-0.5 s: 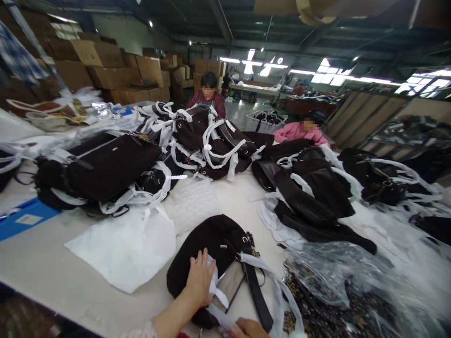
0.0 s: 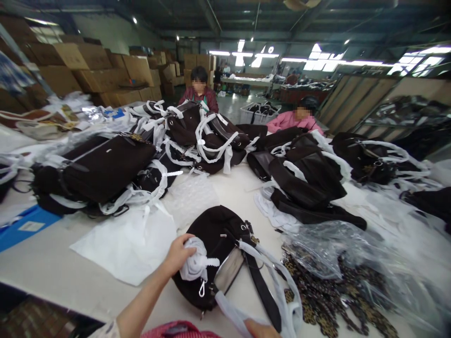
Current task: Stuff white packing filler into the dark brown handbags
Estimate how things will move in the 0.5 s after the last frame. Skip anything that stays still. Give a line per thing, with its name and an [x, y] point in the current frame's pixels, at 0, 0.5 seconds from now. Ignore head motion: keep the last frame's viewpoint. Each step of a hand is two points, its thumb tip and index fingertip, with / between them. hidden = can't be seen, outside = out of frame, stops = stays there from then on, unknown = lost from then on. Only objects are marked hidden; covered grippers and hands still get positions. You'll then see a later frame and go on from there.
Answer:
left hand: [193, 250]/[196, 237] [186, 267]/[200, 243]

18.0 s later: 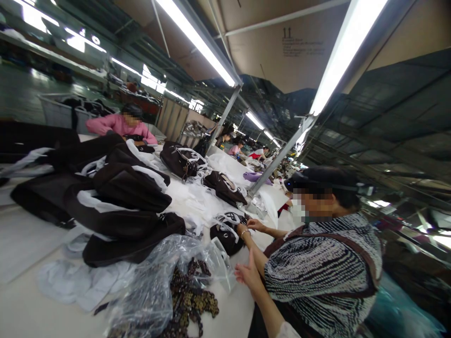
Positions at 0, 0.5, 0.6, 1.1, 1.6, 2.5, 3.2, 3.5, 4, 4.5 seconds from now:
right hand: [235, 262]/[251, 252] [249, 236]/[255, 227] [234, 247]/[233, 238] unknown

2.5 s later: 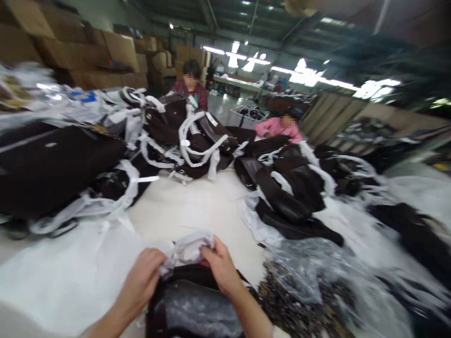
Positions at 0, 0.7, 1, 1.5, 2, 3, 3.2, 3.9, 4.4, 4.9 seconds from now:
dark brown handbag: [197, 305] [197, 305] [197, 305] [197, 305] [200, 324] [206, 314] [204, 319] [197, 337] [197, 331] outside
coiled white-wrapped strap: [189, 251] [192, 260] [154, 264] [184, 304] [223, 300] [202, 309] [199, 300] [193, 302] [188, 303] hidden
translucent plastic packing filler: [197, 310] [197, 310] [197, 310] [197, 310] [197, 310] [204, 337] [202, 334] [209, 314] [212, 315] hidden
left hand: [165, 267]/[175, 265] [178, 275]/[196, 259] [153, 249]/[156, 244] [187, 305]/[188, 288] [178, 283]/[185, 294] [191, 337]/outside outside outside/[219, 319] outside [189, 311]/[196, 311]
right hand: [205, 246]/[204, 244] [192, 258]/[188, 255] [189, 271]/[178, 245] [192, 336]/[184, 260] [223, 314]/[222, 294] [217, 318]/[205, 309] [213, 308]/[199, 291] outside/[249, 308] unknown

